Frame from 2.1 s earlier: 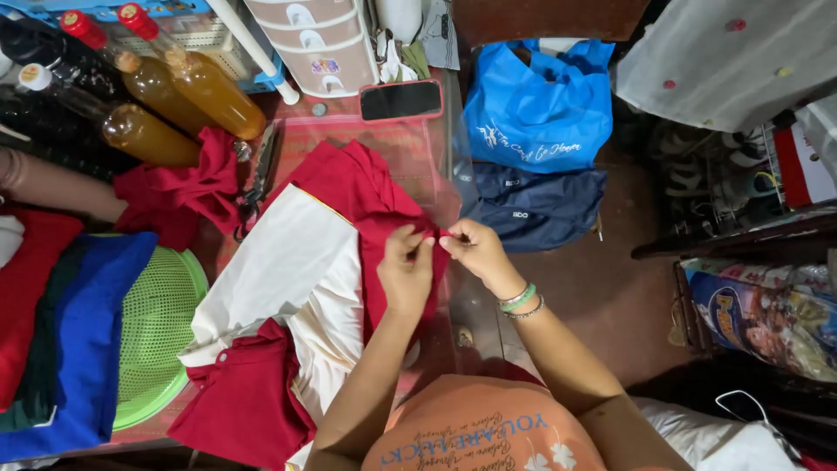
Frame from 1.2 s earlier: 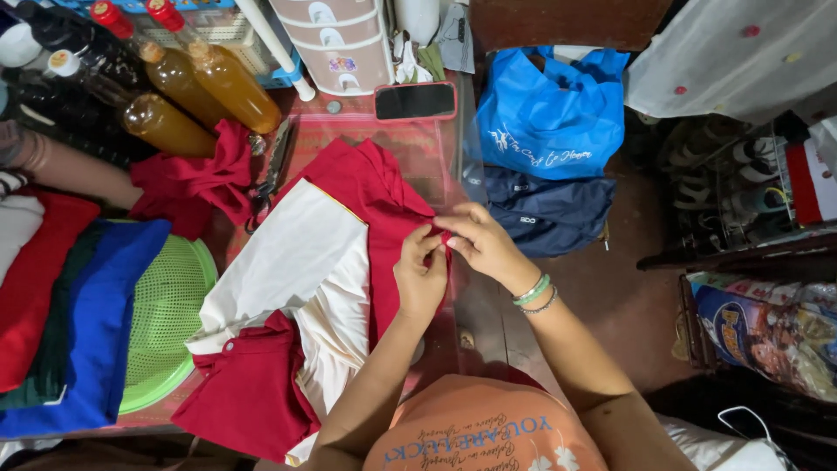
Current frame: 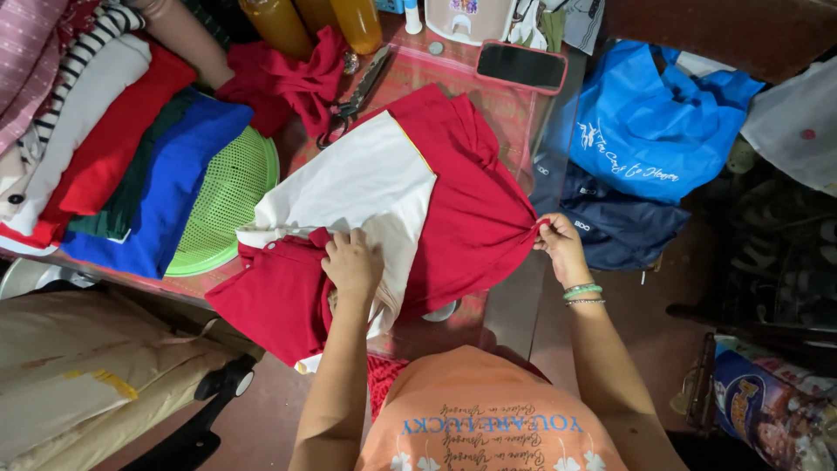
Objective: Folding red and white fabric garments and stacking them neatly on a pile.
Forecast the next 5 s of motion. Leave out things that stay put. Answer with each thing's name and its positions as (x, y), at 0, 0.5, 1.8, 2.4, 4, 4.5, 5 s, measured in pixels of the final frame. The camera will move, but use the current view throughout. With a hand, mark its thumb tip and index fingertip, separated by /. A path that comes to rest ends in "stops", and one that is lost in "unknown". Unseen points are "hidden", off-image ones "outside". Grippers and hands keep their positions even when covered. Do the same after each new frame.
red and white polo shirt: (386, 222) (384, 224) (376, 238) (374, 222) (230, 170) (251, 164) (264, 162)
left hand: (379, 250)/(360, 239) (431, 259)/(435, 238) (334, 333)/(331, 310) (294, 309)/(291, 295) unknown
right hand: (541, 222)/(536, 220) (541, 221)/(535, 220) (578, 191)/(574, 189) (567, 176)/(562, 177) outside (783, 102)/(794, 84) (714, 64)/(725, 40)

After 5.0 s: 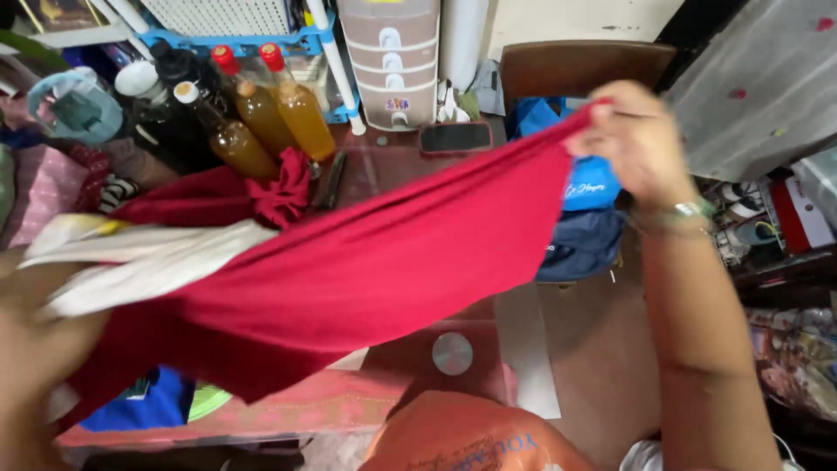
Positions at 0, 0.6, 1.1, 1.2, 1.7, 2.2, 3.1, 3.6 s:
red and white polo shirt: (301, 268) (336, 226) (363, 285) (363, 287) (378, 282) (373, 277) (365, 288) (360, 282)
left hand: (104, 285)/(112, 254) (193, 278)/(182, 265) (285, 369)/(283, 356) (288, 374)/(289, 359) (323, 331)/(325, 323) (300, 326)/(297, 325) (351, 369)/(343, 344) (291, 380)/(285, 366)
right hand: (593, 116)/(593, 100) (546, 235)/(546, 224) (512, 328)/(506, 322) (511, 333)/(504, 320) (517, 350)/(515, 348) (515, 350)/(513, 349) (508, 341)/(499, 328) (509, 334)/(504, 328)

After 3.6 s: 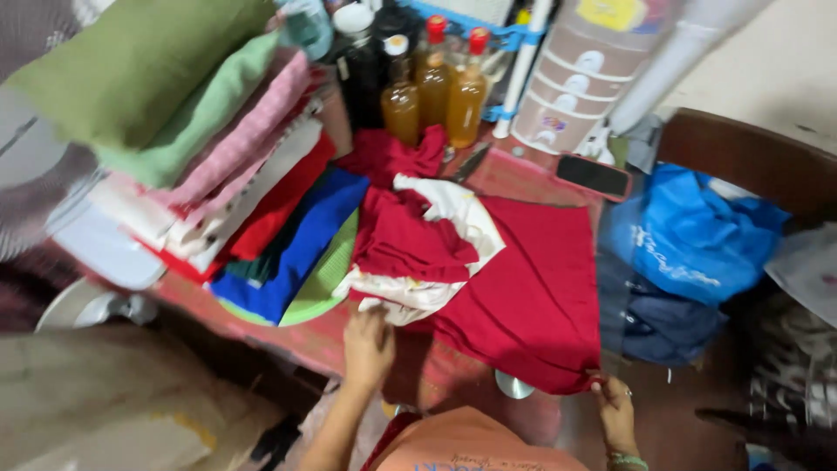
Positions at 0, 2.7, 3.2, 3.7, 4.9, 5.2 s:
red and white polo shirt: (473, 268) hidden hidden (479, 280) (490, 277) (490, 277)
right hand: (592, 379)/(587, 371) (435, 161)/(436, 163) (437, 161)/(441, 164) (446, 164)/(447, 159) (588, 403)/(588, 396) (591, 406)/(590, 398)

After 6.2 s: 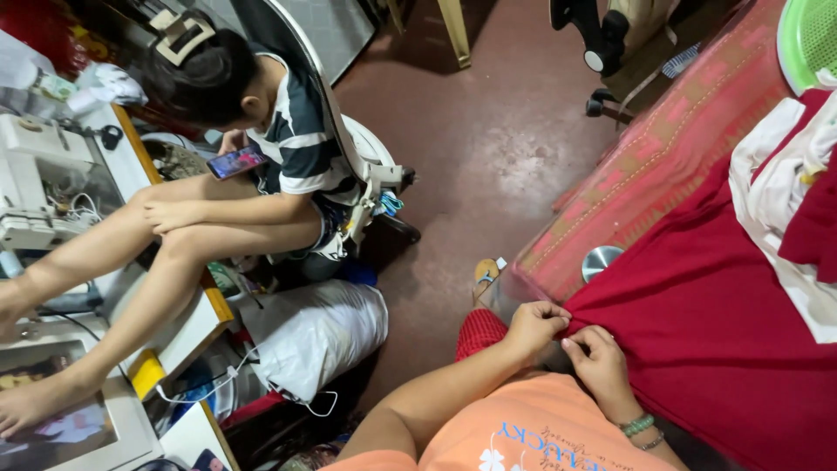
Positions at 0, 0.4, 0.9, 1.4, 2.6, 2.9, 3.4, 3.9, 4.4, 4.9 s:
red and white polo shirt: (745, 288) (726, 278) (767, 293) (801, 293) (799, 289) (798, 287) (800, 287) (815, 279) (794, 254) (808, 251)
left hand: (567, 321)/(570, 318) (564, 327)/(568, 319) (568, 319)/(571, 306) (563, 323)/(567, 309) (563, 323)/(564, 310) (563, 322)/(564, 309) (560, 324)/(562, 306) (575, 328)/(582, 313) (495, 204)/(498, 197) (683, 154)/(735, 142)
right hand: (566, 341)/(571, 346) (566, 340)/(570, 344) (565, 330)/(566, 333) (565, 329)/(566, 333) (562, 328)/(566, 331) (563, 327)/(570, 328) (556, 349)/(569, 325) (606, 349)/(596, 331) (595, 300)/(596, 301) (610, 298)/(610, 298)

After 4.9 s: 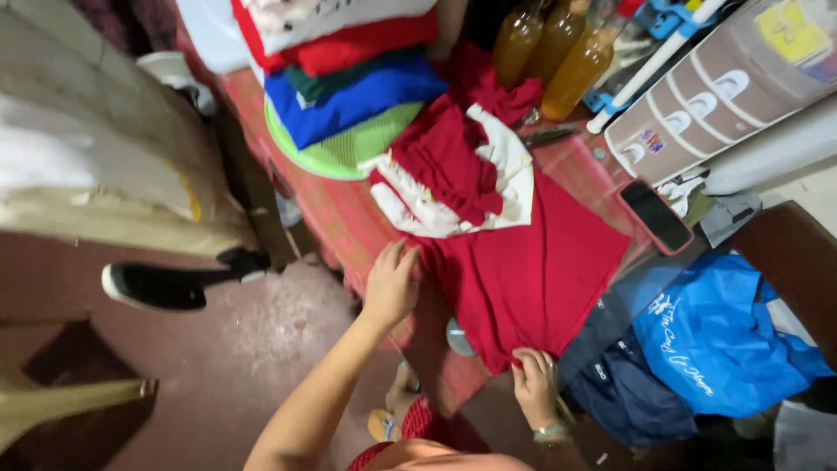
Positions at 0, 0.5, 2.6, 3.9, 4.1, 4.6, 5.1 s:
red and white polo shirt: (497, 229) (497, 225) (472, 231) (455, 190) (459, 192) (449, 201) (415, 204)
left hand: (410, 276)/(417, 247) (434, 206)/(450, 185) (362, 226)/(368, 231) (362, 216)/(371, 215) (371, 217)/(384, 227) (315, 126)/(317, 138) (147, 77)/(128, 53)
right hand: (515, 358)/(511, 354) (516, 344)/(516, 339) (580, 381)/(594, 378) (401, 126)/(403, 106) (358, 157)/(361, 111) (487, 247)/(496, 234) (499, 272)/(516, 265)

